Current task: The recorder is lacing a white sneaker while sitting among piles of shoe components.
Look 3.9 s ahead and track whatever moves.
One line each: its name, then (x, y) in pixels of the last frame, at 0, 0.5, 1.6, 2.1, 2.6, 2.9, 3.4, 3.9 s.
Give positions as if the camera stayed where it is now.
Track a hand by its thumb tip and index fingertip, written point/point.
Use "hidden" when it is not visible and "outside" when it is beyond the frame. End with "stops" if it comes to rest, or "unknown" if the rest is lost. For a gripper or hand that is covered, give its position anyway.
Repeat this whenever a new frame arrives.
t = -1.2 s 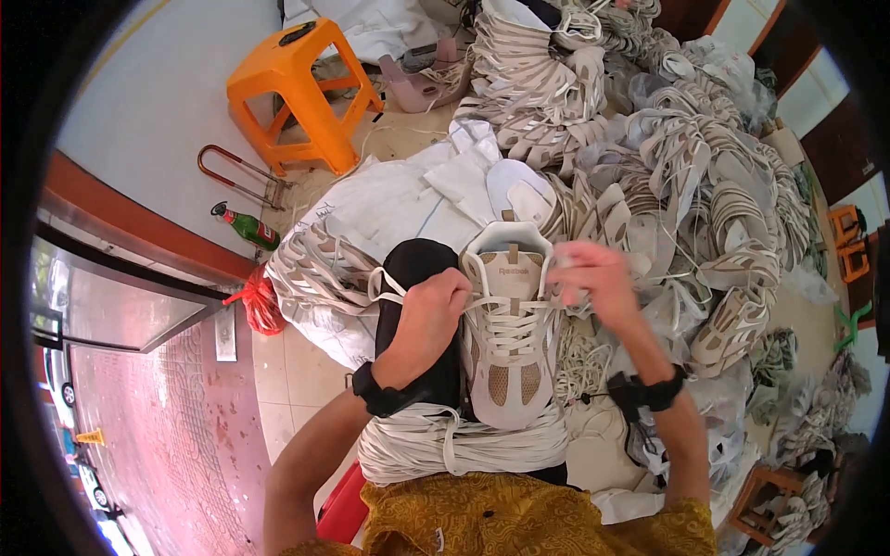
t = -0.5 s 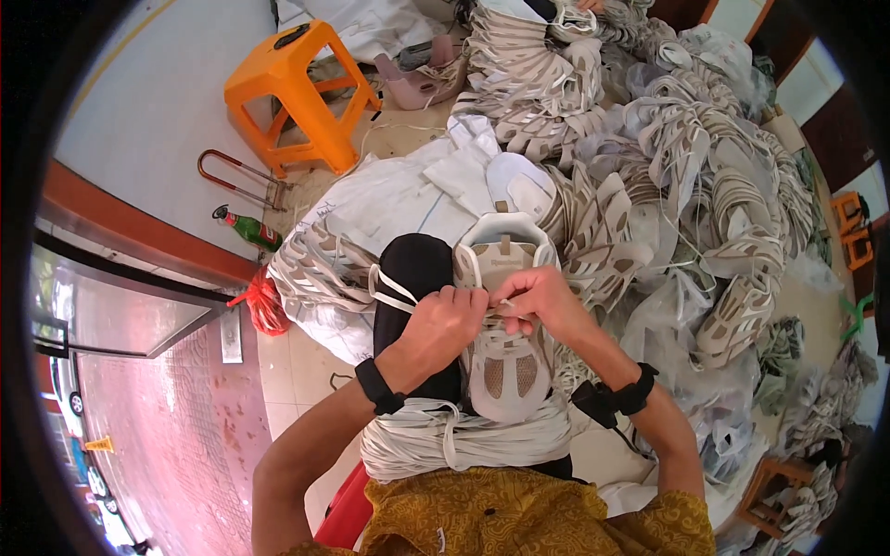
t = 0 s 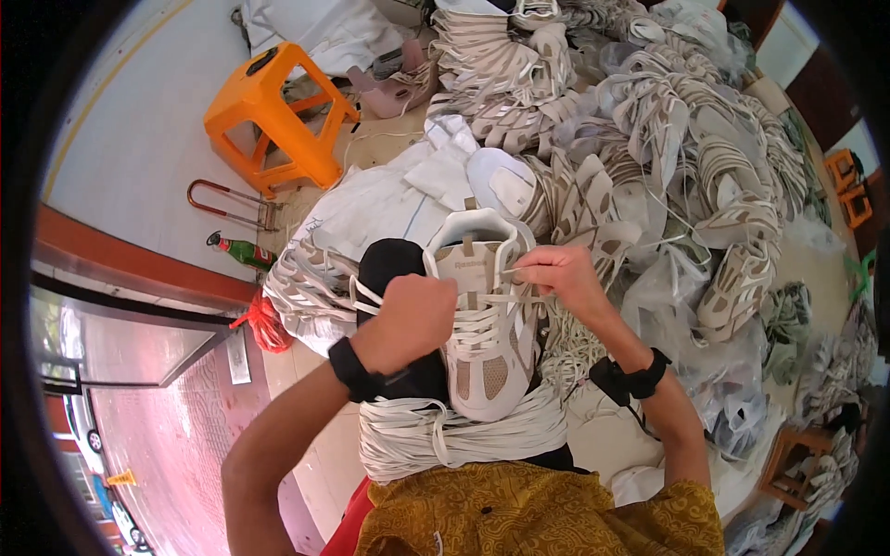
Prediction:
white shoelace: (478, 303) (490, 296) (486, 305) (475, 293) (475, 282) (478, 283) (479, 287) (477, 297)
left hand: (443, 304)/(440, 299) (480, 276)/(483, 272) (495, 287)/(490, 296) (334, 212)/(348, 222) (203, 223)/(211, 204) (190, 268)/(196, 258) (437, 299)/(445, 281) (443, 298)/(445, 288)
right hand: (523, 273)/(521, 271) (525, 290)/(525, 287) (512, 299)/(514, 284) (512, 279)/(507, 257) (682, 165)/(672, 166) (725, 181)/(715, 180) (519, 286)/(507, 272) (512, 291)/(516, 286)

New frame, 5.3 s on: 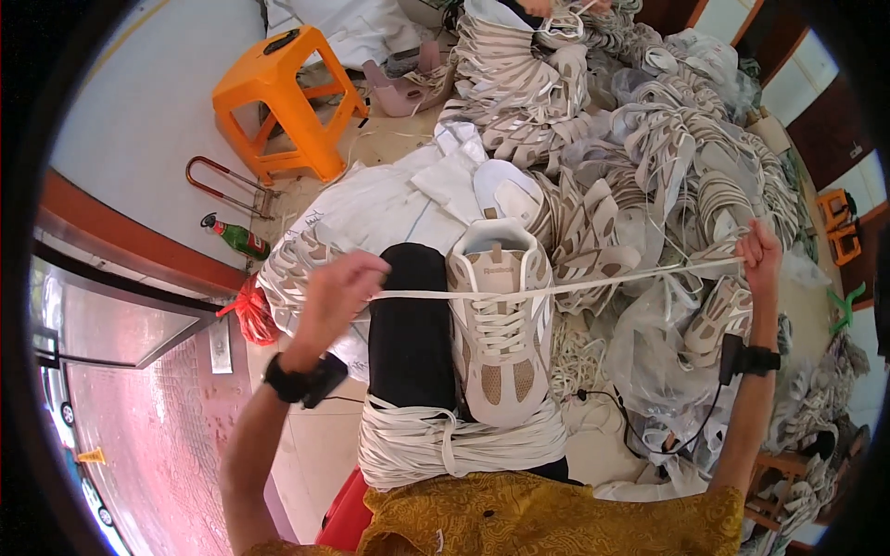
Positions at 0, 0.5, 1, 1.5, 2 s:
white shoelace: (499, 299) (500, 300) (499, 300) (484, 309) (500, 309)
left hand: (370, 276)/(377, 268) (199, 247)/(199, 230) (335, 252)/(342, 244) (457, 298)/(458, 291) (465, 308)/(466, 300)
right hand: (758, 223)/(746, 224) (758, 236)/(748, 229) (622, 243)/(617, 234) (485, 304)/(489, 300) (528, 285)/(526, 285)

